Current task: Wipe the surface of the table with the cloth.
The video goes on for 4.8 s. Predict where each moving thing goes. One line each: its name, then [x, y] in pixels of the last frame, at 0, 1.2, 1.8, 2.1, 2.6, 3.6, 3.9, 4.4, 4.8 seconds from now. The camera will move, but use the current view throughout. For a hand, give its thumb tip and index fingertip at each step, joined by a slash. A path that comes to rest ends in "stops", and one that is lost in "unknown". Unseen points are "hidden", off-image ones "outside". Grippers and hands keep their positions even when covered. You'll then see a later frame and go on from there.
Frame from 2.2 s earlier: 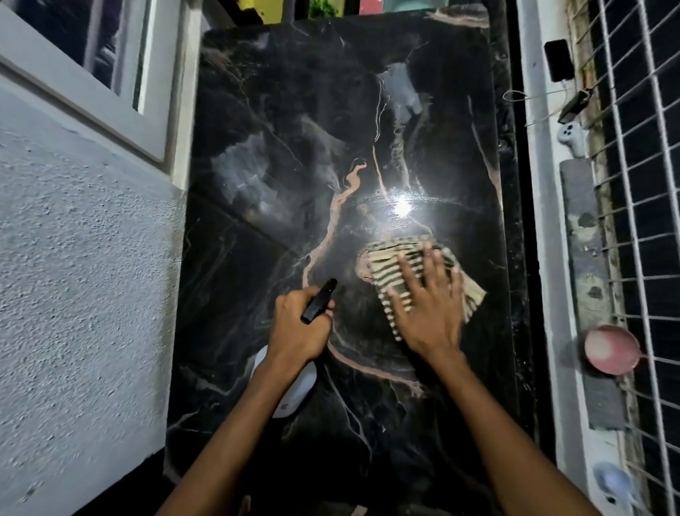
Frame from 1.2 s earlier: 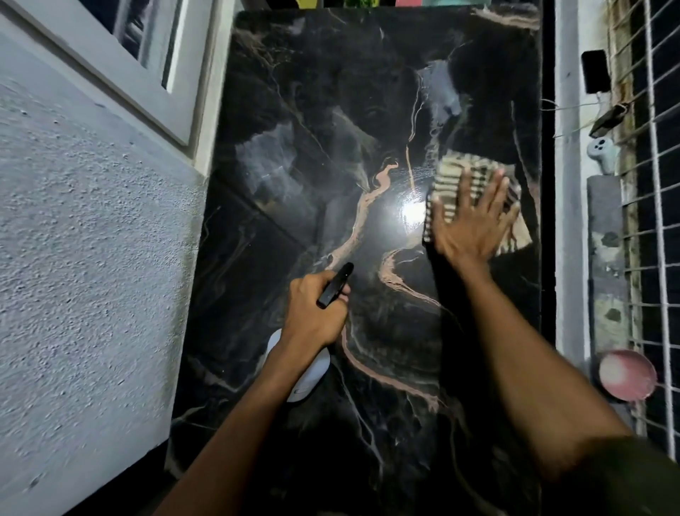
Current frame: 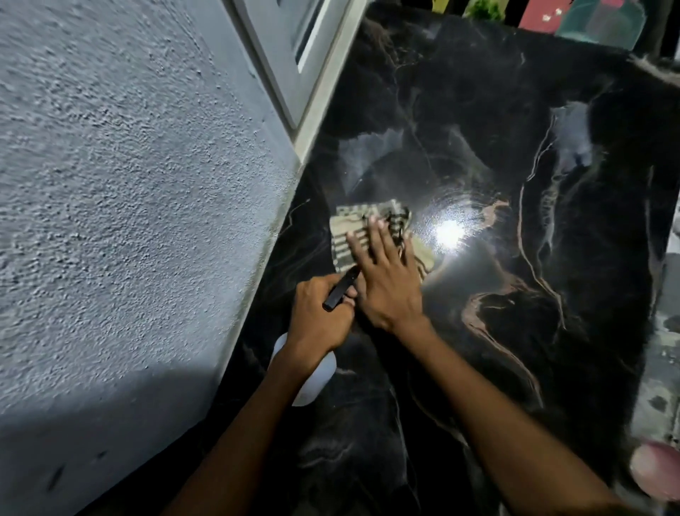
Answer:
striped checkered cloth: [377, 239] [347, 173] [433, 304] [507, 279] [544, 396] [460, 476] outside [578, 425] [606, 390]
white spray bottle with black nozzle: [313, 346] [277, 331] [288, 346] [324, 362] [376, 410] outside outside outside outside
left hand: [346, 298]/[354, 299] [308, 282]/[313, 279] [321, 293]/[328, 289] [363, 311]/[371, 310] [421, 358]/[419, 369] outside outside outside [660, 459]/[661, 451]
right hand: [358, 270]/[358, 232] [331, 188]/[330, 157] [417, 325]/[423, 285] [465, 278]/[500, 256] [511, 406]/[529, 369] [432, 493]/[436, 448] outside [565, 457]/[549, 411] [613, 418]/[587, 379]

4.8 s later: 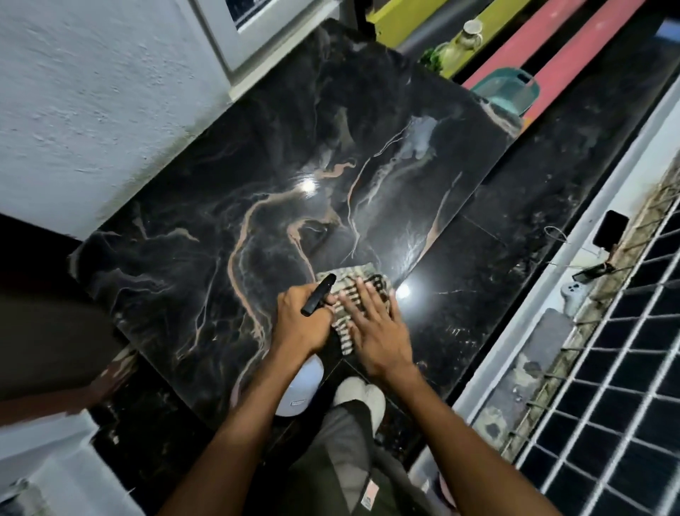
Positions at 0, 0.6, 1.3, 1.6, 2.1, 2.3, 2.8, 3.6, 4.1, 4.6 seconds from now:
striped checkered cloth: [355, 301] [402, 241] [472, 157] [475, 114] [429, 149] [420, 100] [407, 184] [413, 163] [348, 217] [388, 154]
white spray bottle with black nozzle: [301, 362] [355, 267] [399, 182] [409, 166] [394, 183] [399, 194] [391, 232] [371, 247] [383, 252] [376, 278]
left hand: [324, 307]/[331, 307] [371, 224]/[377, 222] [417, 142]/[419, 154] [418, 131]/[422, 128] [386, 153]/[392, 145] [387, 161]/[390, 154] [373, 197]/[374, 190] [351, 214]/[353, 204] [363, 219]/[370, 208] [355, 240]/[357, 233]
right hand: [351, 322]/[346, 290] [393, 260]/[384, 233] [476, 170]/[466, 150] [453, 127]/[456, 102] [438, 164]/[419, 141] [415, 119]/[410, 97] [421, 200]/[396, 181] [423, 183]/[402, 167] [367, 244]/[345, 233] [387, 179]/[375, 158]

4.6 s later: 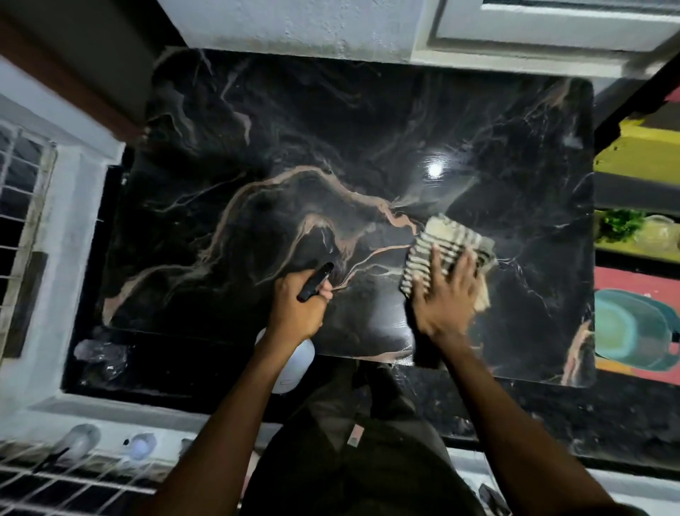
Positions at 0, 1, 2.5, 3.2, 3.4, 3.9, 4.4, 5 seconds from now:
striped checkered cloth: [448, 262] [452, 275] [552, 124] [522, 100] [409, 157] [562, 129] [440, 222] [426, 180]
white spray bottle with black nozzle: [292, 340] [307, 318] [470, 256] [426, 250] [417, 252] [403, 261] [399, 264] [393, 287]
left hand: [321, 294]/[329, 292] [343, 281]/[355, 282] [495, 213]/[501, 215] [444, 211]/[454, 207] [434, 210]/[442, 212] [425, 217]/[427, 221] [421, 213]/[419, 223] [413, 238]/[415, 242]
right hand: [419, 278]/[438, 250] [417, 285]/[434, 257] [519, 143]/[527, 116] [488, 115]/[502, 91] [398, 190]/[392, 158] [540, 151]/[554, 126] [435, 255]/[428, 225] [403, 214]/[407, 178]

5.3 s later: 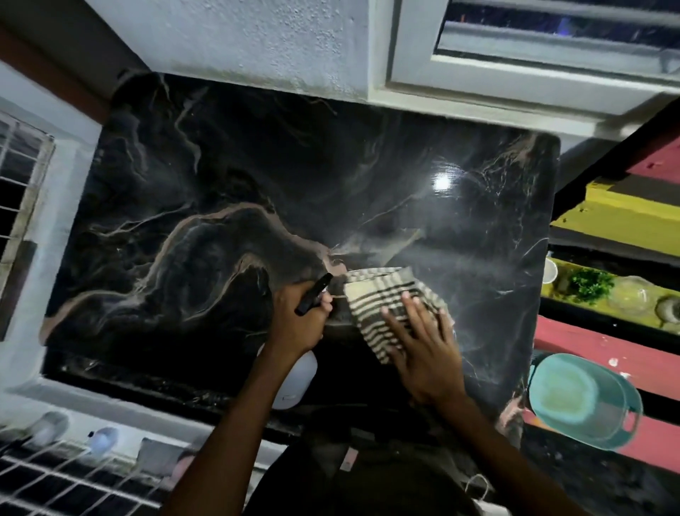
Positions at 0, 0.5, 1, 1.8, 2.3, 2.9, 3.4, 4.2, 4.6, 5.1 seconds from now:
striped checkered cloth: [395, 309] [369, 211] [368, 218] [471, 275] [459, 382] [536, 155] [511, 286] [434, 421] [411, 431] [421, 395]
white spray bottle with black nozzle: [294, 354] [248, 380] [228, 397] [289, 372] [369, 373] [421, 313] [428, 350] [341, 495] outside [288, 494]
left hand: [319, 303]/[327, 304] [273, 325]/[279, 332] [254, 334]/[258, 343] [319, 326]/[330, 325] [408, 328]/[415, 333] [450, 270]/[464, 273] [463, 306]/[471, 313] [388, 450]/[391, 450] [332, 468]/[343, 461] [327, 447]/[332, 445]
right hand: [392, 344]/[391, 308] [343, 239]/[358, 207] [346, 222]/[368, 191] [450, 273]/[474, 249] [451, 400]/[451, 364] [524, 160]/[535, 132] [501, 299]/[508, 267] [403, 446]/[415, 407] [437, 436]/[425, 421] [447, 396]/[450, 402]

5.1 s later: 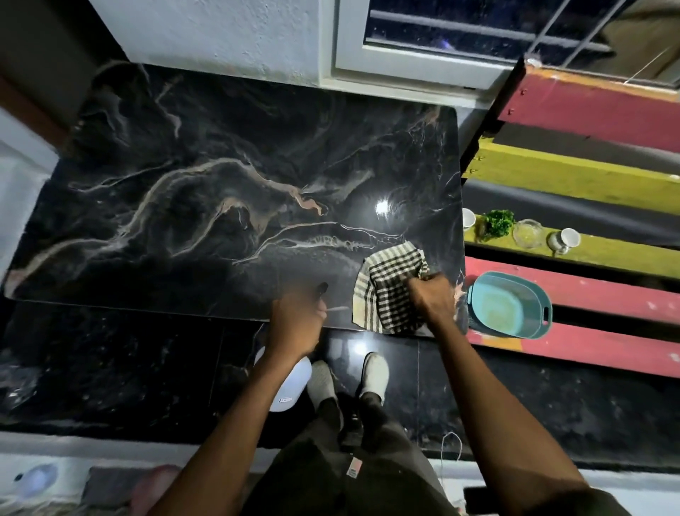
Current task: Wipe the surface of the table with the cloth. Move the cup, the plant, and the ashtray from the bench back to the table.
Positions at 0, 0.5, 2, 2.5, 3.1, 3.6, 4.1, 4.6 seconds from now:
striped checkered cloth: [389, 288] [412, 288] [397, 299] [406, 291] [399, 287] [395, 314] [431, 325] [520, 320]
white spray bottle with black nozzle: [289, 360] [299, 345] [309, 350] [313, 346] [316, 346] [319, 347] [351, 336] [476, 317]
left hand: [319, 314]/[323, 313] [328, 299]/[334, 291] [339, 303]/[346, 295] [343, 299]/[349, 292] [346, 299]/[355, 291] [350, 300]/[356, 293] [388, 294]/[395, 292] [521, 280]/[527, 283]
right hand: [408, 281]/[412, 290] [443, 280]/[426, 266] [398, 284]/[397, 263] [410, 268]/[407, 261] [394, 287]/[406, 257] [393, 306]/[399, 288] [442, 303]/[430, 304] [528, 322]/[522, 312]

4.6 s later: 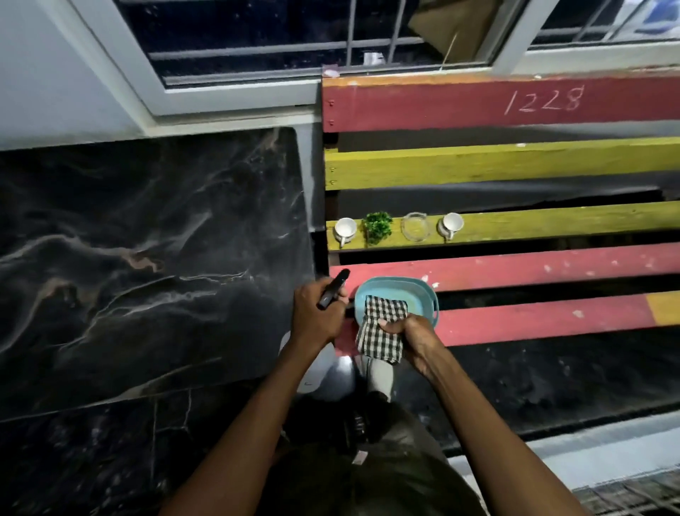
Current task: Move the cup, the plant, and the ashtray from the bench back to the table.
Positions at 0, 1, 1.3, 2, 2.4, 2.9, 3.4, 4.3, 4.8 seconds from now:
striped checkered cloth: [382, 328] [405, 311] [405, 315] [407, 306] [408, 313] stops
white spray bottle with black nozzle: [312, 345] [396, 293] [390, 300] [384, 300] stops
white cup: [345, 229] [345, 229] [345, 229] [345, 229] [345, 229] [347, 228] [348, 229] [309, 196] [98, 241]
small green plant: [376, 227] [376, 227] [376, 227] [376, 227] [376, 227] [377, 222] [380, 224] [345, 192] [128, 235]
left hand: [340, 299]/[345, 300] [401, 302]/[393, 273] [392, 311]/[384, 280] [375, 316]/[376, 287] [352, 262]/[356, 255] [347, 238]/[341, 239] [349, 243]/[350, 242] [316, 222]/[320, 223] [111, 272]/[116, 275]
right hand: [378, 332]/[378, 321] [416, 307]/[415, 300] [411, 311]/[414, 304] [408, 309]/[404, 305] [406, 244]/[402, 236] [366, 235]/[383, 210] [373, 228]/[382, 223] [338, 205]/[350, 187] [109, 253]/[133, 234]

